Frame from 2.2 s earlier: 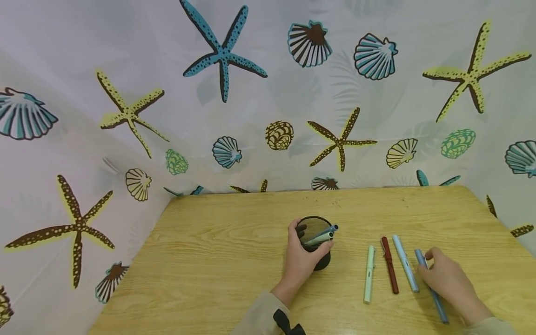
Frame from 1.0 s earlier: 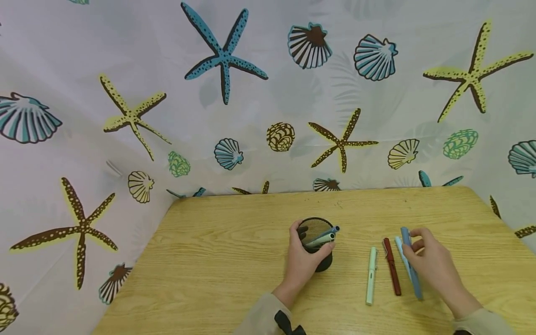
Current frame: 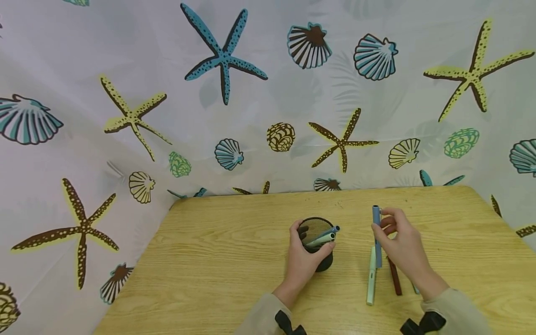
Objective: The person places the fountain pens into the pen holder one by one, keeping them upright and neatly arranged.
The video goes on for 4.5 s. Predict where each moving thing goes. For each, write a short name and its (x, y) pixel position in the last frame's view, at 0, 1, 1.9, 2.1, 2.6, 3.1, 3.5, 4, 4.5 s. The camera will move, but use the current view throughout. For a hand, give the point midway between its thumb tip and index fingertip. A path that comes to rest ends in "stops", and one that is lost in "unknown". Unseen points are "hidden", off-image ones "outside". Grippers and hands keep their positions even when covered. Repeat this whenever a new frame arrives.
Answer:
dark blue fountain pen: (378, 236) (359, 212) (336, 199) (329, 200) (323, 212) (315, 228) (319, 234) stops
right hand: (351, 213) (338, 193) (318, 183) (312, 185) (304, 195) (303, 203) (306, 203) (313, 203) (321, 206)

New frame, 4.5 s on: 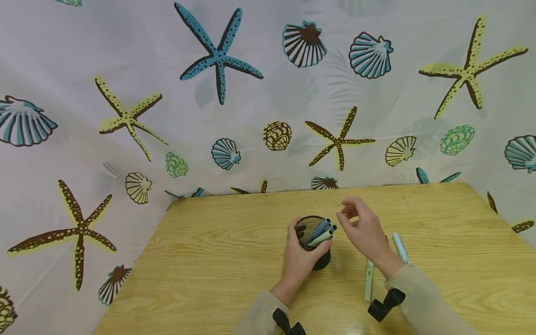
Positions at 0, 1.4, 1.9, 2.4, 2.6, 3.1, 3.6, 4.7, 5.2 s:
light blue fountain pen: (402, 251) (402, 251) (402, 251) (402, 251) (402, 251) (402, 251) (406, 263) stops
right hand: (318, 204) (347, 211) (358, 212) (366, 218) (367, 221) (370, 229) (372, 235) (372, 242) (375, 242)

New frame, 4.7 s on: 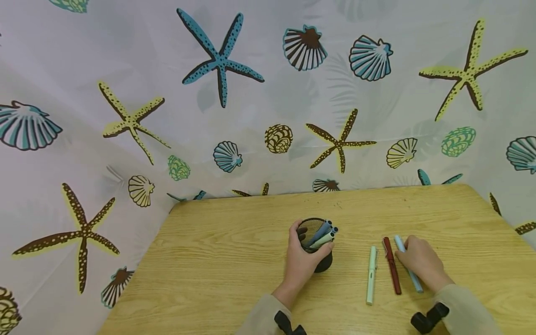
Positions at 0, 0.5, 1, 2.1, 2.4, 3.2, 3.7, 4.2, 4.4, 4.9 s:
light blue fountain pen: (408, 263) (409, 263) (411, 262) (403, 249) (398, 245) (381, 236) (368, 230) (356, 221) (353, 217) (343, 208)
right hand: (374, 244) (377, 244) (379, 239) (369, 225) (364, 222) (351, 215) (340, 212) (332, 205) (329, 202) (322, 194)

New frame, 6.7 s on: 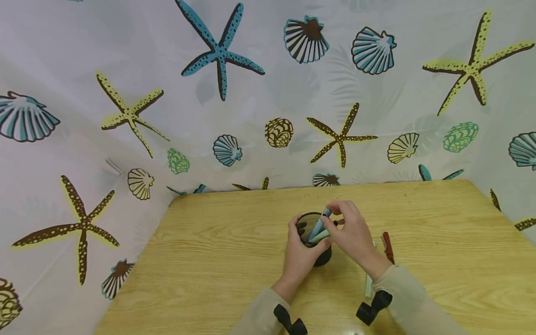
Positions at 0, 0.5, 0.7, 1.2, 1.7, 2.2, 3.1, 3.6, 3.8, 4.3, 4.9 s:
dark red fountain pen: (389, 248) (389, 248) (389, 248) (389, 248) (389, 248) (389, 248) (389, 248) (389, 248) (389, 248) (390, 262) (390, 262)
right hand: (304, 208) (307, 207) (309, 207) (319, 209) (328, 211) (335, 214) (354, 218) (358, 225) (359, 228) (361, 234) (360, 238)

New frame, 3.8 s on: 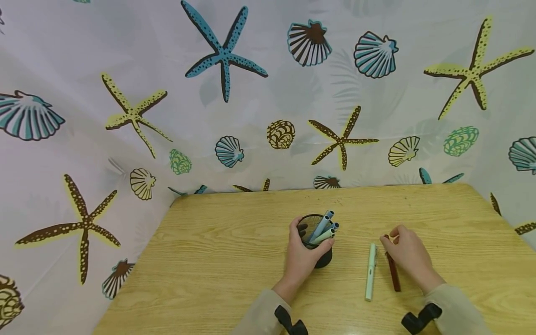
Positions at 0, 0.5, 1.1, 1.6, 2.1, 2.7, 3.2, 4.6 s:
dark red fountain pen: (392, 264) (392, 264) (392, 263) (394, 263) (395, 264) (395, 260) (393, 254) (375, 225)
right hand: (361, 230) (362, 236) (361, 240) (362, 241) (363, 241) (362, 234) (362, 228) (352, 205)

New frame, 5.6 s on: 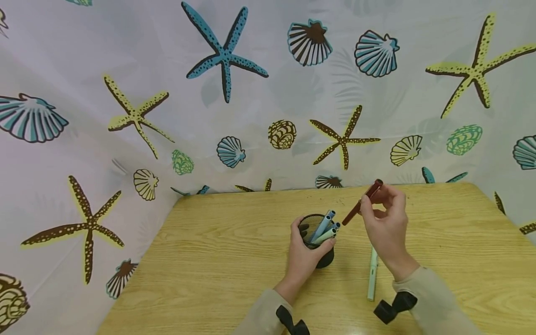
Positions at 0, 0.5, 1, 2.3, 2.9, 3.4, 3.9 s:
dark red fountain pen: (362, 203) (347, 206) (339, 211) (325, 229) stops
right hand: (346, 191) (332, 192) (324, 197) (310, 211) (314, 212) (320, 213) (327, 216)

